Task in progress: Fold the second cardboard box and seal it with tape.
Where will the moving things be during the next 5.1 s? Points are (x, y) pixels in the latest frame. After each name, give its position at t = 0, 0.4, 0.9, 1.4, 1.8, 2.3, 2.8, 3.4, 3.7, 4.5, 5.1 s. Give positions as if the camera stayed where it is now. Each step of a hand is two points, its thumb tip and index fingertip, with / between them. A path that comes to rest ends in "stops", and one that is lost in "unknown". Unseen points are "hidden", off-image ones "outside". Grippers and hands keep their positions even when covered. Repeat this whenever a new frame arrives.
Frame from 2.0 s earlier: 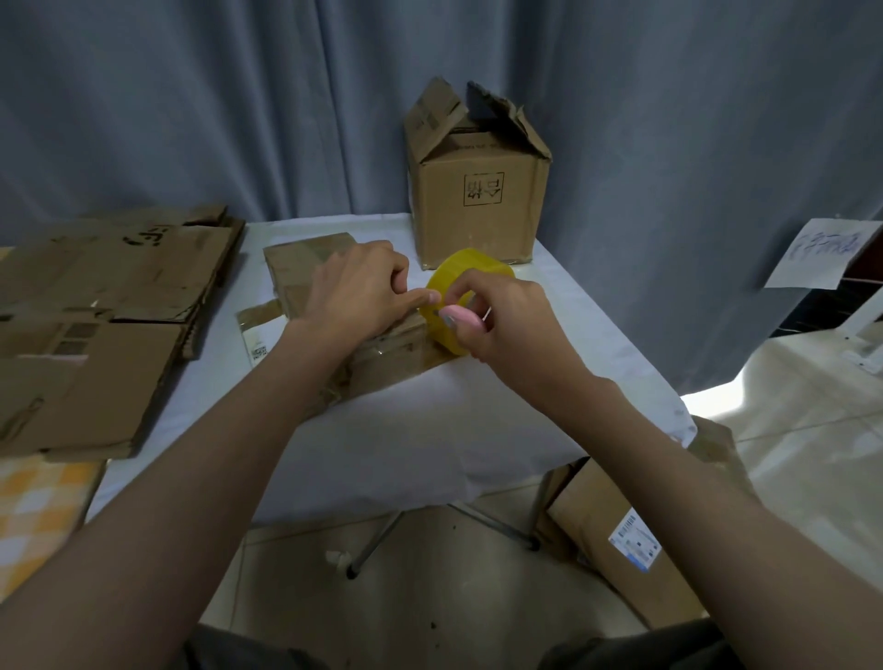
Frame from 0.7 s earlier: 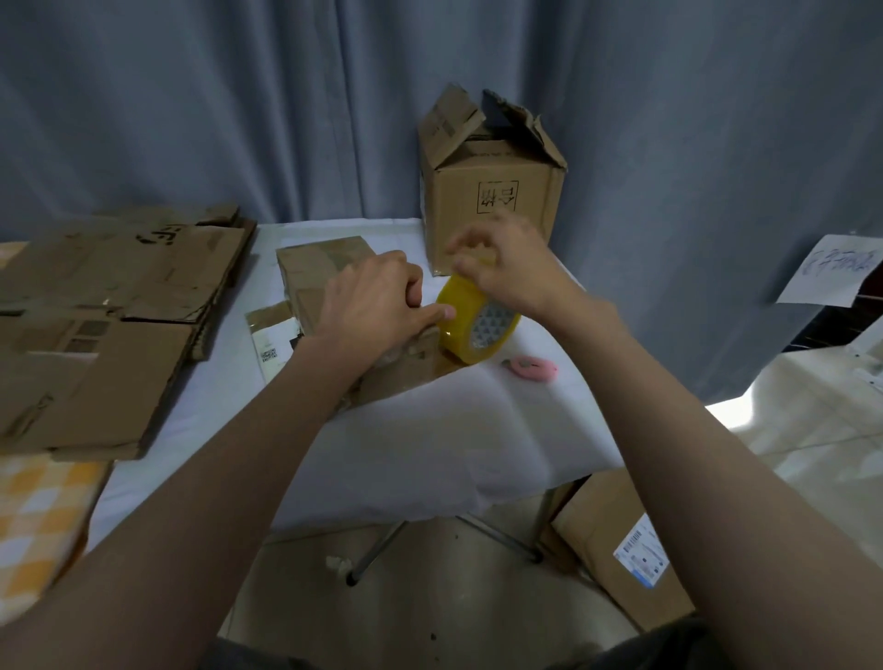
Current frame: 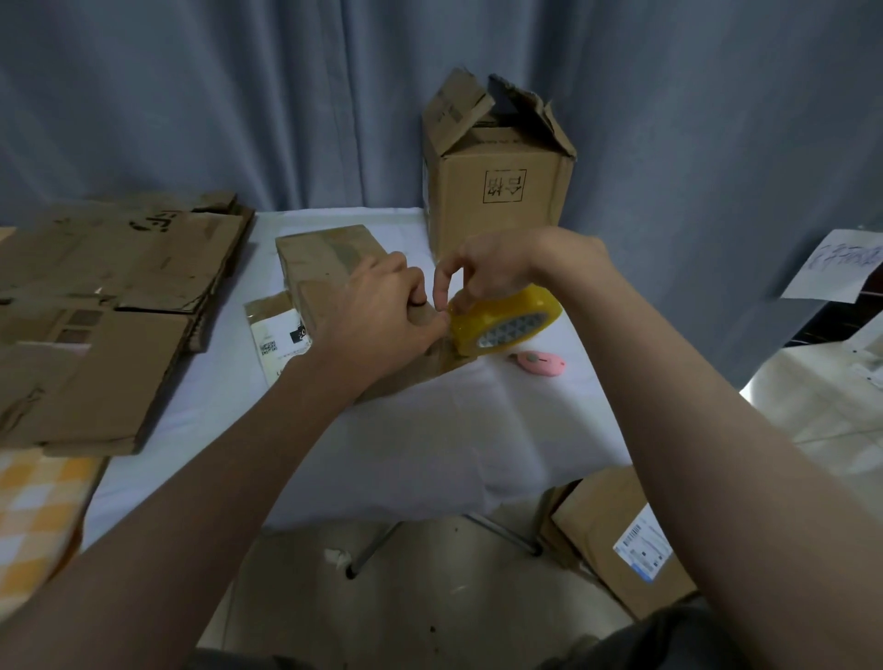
small cardboard box with white label: (348, 307) (348, 306) (347, 307) (344, 307) (345, 306) (346, 306) (347, 299) (347, 299) (347, 299) (347, 299) (366, 306)
yellow packing tape roll: (505, 318) (503, 316) (497, 304) (502, 294) (508, 301) (549, 315) (525, 316) (528, 333) (551, 318) (545, 314) (510, 298)
left hand: (445, 305)/(417, 305) (457, 312)/(421, 304) (454, 320)/(416, 307) (458, 319)/(421, 303) (453, 319)/(424, 303) (461, 310)/(432, 277) (509, 290)/(493, 274) (475, 267)/(477, 278) (494, 244)/(499, 255) (494, 262)/(461, 237) (378, 291)/(381, 284)
right hand: (447, 303)/(434, 306) (441, 308)/(436, 304) (462, 313)/(448, 310) (462, 297)/(448, 301) (467, 319)/(459, 297) (525, 271)/(531, 261) (517, 269)/(534, 260) (500, 310)/(523, 249) (519, 280)/(542, 265) (535, 275)/(548, 260) (509, 314)/(492, 295)

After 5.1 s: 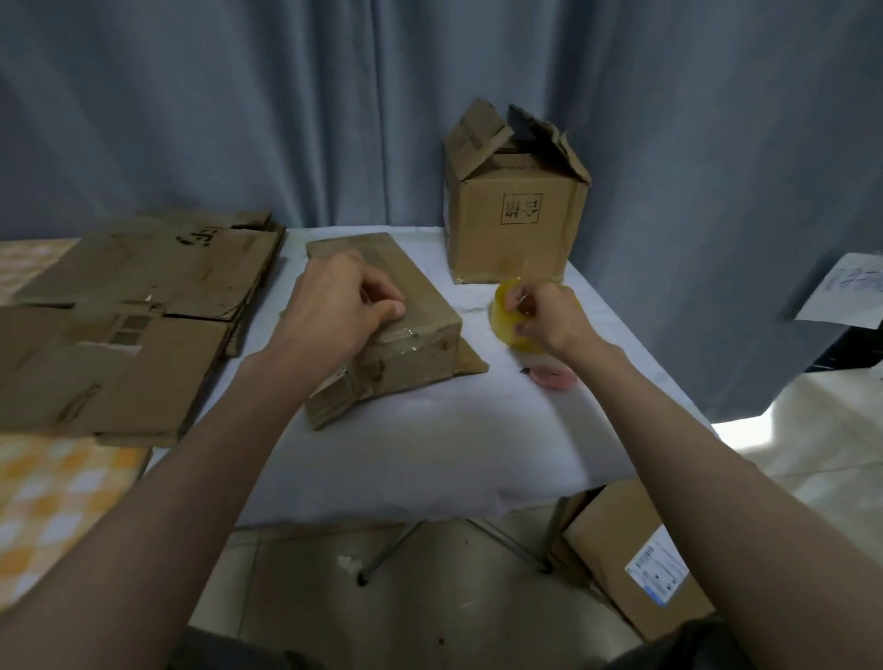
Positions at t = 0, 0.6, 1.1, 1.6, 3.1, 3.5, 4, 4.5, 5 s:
left hand: (402, 304)/(405, 297) (371, 332)/(353, 320) (383, 339)/(345, 330) (386, 370)/(367, 331) (375, 366)/(362, 357) (388, 369)/(360, 352) (387, 369)/(359, 355) (394, 372)/(359, 358) (407, 361)/(365, 350)
right hand: (524, 329)/(508, 311) (449, 316)/(459, 316) (450, 325)/(462, 328) (464, 344)/(458, 321) (465, 355)/(448, 341) (481, 336)/(462, 321) (477, 354)/(468, 341) (470, 336)/(464, 347) (448, 338)/(465, 349)

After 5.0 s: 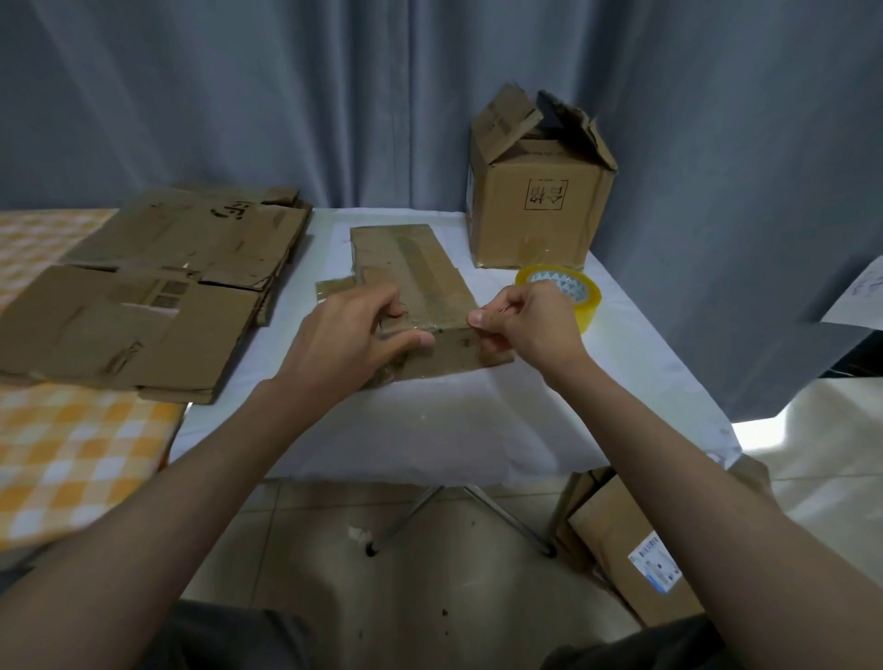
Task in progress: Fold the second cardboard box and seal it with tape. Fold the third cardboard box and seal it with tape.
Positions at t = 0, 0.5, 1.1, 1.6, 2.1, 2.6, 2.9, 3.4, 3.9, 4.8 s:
small cardboard box with white label: (414, 300) (411, 299) (404, 340) (398, 281) (406, 269) (419, 292) (418, 291) (422, 293) (431, 230) (428, 228)
left hand: (430, 334)/(391, 322) (450, 324)/(456, 304) (365, 252)/(325, 237) (349, 210)/(312, 170) (431, 300)/(430, 294) (364, 276)/(313, 237) (404, 302)/(383, 244) (380, 313)/(392, 267) (414, 259)/(408, 232) (263, 330)/(204, 283)
right hand: (469, 316)/(485, 327) (470, 312)/(480, 324) (506, 274)/(501, 284) (485, 225)/(507, 247) (481, 257)/(466, 268) (452, 284)/(483, 253) (430, 300)/(457, 245) (429, 319)/(437, 271) (461, 257)/(455, 228) (294, 311)/(278, 280)

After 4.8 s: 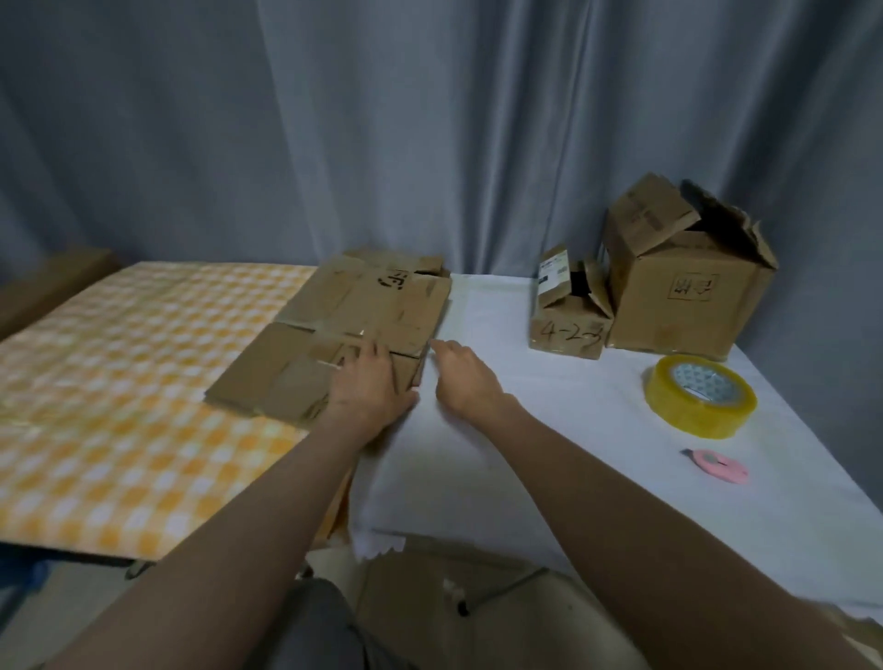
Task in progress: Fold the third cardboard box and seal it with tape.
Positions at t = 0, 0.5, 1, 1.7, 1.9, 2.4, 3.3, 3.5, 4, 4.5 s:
medium brown cardboard box: (345, 338) (341, 343) (400, 289) (600, 341) (599, 387) (588, 375) (567, 391) (567, 390) (580, 394) (568, 399)
left hand: (421, 392)/(378, 346) (359, 313)/(357, 333) (335, 208)/(342, 240) (475, 211)/(484, 249) (524, 285)/(500, 240) (537, 240)/(505, 257) (505, 269)/(478, 283) (485, 283)/(457, 272) (640, 293)/(571, 247) (581, 343)/(562, 290)
right hand: (447, 378)/(434, 348) (414, 344)/(433, 338) (476, 295)/(502, 288) (793, 276)/(798, 290) (756, 276)/(759, 286) (701, 277)/(717, 286) (660, 280)/(659, 291) (693, 281)/(682, 291) (698, 281)/(700, 282) (663, 262)/(636, 282)

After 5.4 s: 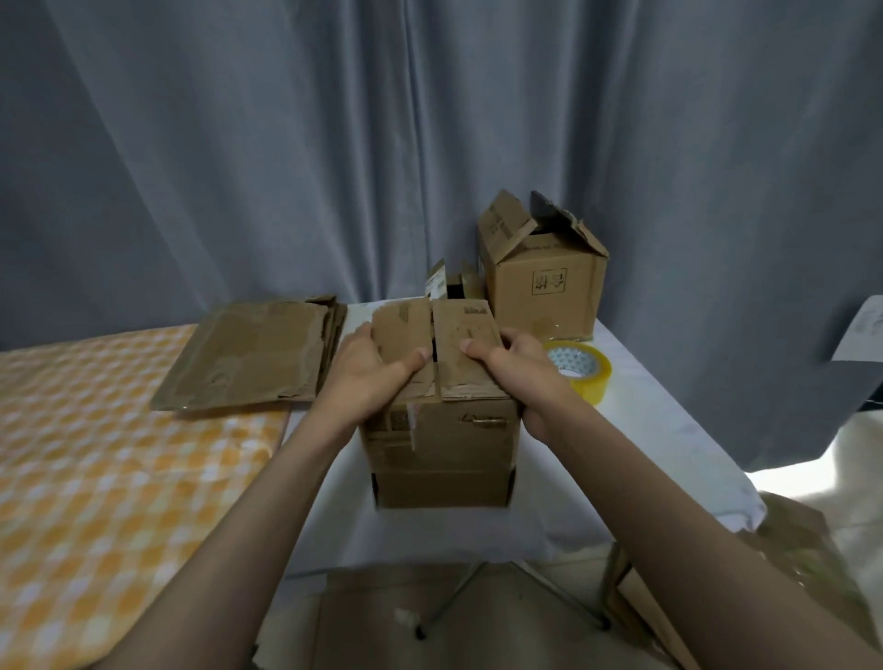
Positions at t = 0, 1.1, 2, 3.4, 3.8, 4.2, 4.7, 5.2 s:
yellow packing tape roll: (575, 373) (575, 373) (575, 373) (518, 324) (520, 319) (522, 331) (525, 318) (496, 338)
medium brown cardboard box: (441, 405) (452, 394) (454, 434) (441, 422) stops
left hand: (431, 344)/(392, 321) (443, 353)/(404, 329) (460, 414)/(451, 344) (466, 325)/(460, 292) (486, 322)/(484, 300) (482, 312)/(482, 314) (482, 248)/(461, 257) (371, 232)/(355, 238)
right hand: (461, 341)/(471, 336) (471, 343)/(472, 333) (475, 380)/(461, 373) (524, 356)/(521, 312) (518, 355)/(518, 309) (510, 355)/(515, 313) (517, 261)/(527, 302) (464, 304)/(490, 316)

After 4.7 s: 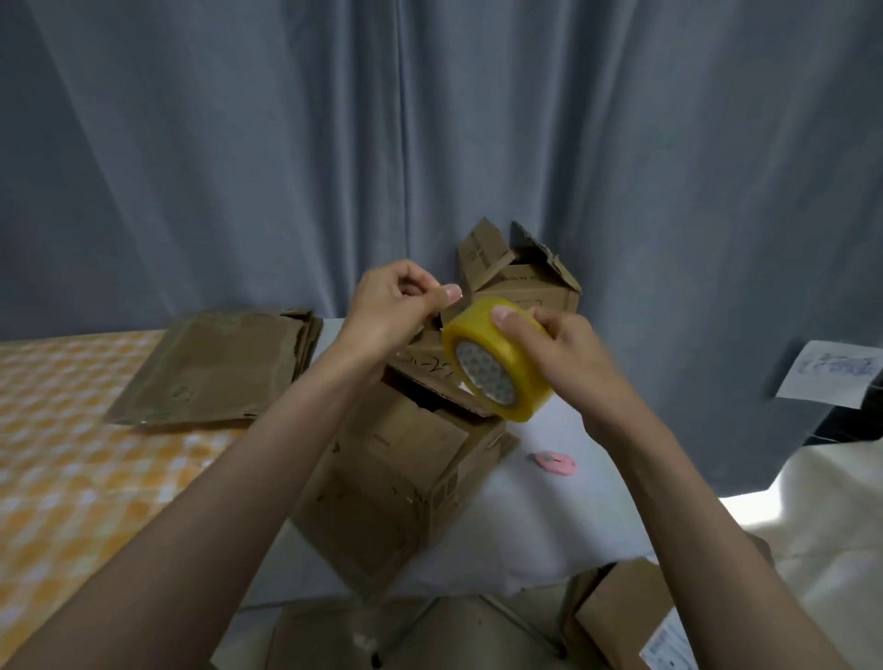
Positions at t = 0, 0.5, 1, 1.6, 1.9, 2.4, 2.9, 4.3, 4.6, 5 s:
yellow packing tape roll: (497, 359) (468, 377) (449, 397) (441, 391) (441, 391) (446, 391) (448, 387) (427, 382) (458, 384) (538, 430)
medium brown cardboard box: (407, 456) (407, 456) (407, 456) (396, 458) (398, 457) (395, 456) (385, 459) (387, 462) (393, 461) (396, 455)
left hand: (460, 287)/(438, 294) (352, 259)/(335, 264) (349, 337)/(327, 340) (360, 373)/(336, 380) (356, 376)/(335, 405) (341, 365)/(342, 377) (355, 373)/(369, 359) (381, 425)/(388, 384) (383, 432)/(381, 387) (384, 432)/(381, 386)
right hand: (492, 304)/(500, 341) (439, 343)/(464, 352) (417, 378)/(450, 371) (435, 386)/(446, 354) (434, 384)/(446, 352) (443, 395)/(469, 360) (449, 415)/(478, 385) (434, 383)/(457, 344) (468, 380)/(477, 346) (539, 407)/(523, 374)

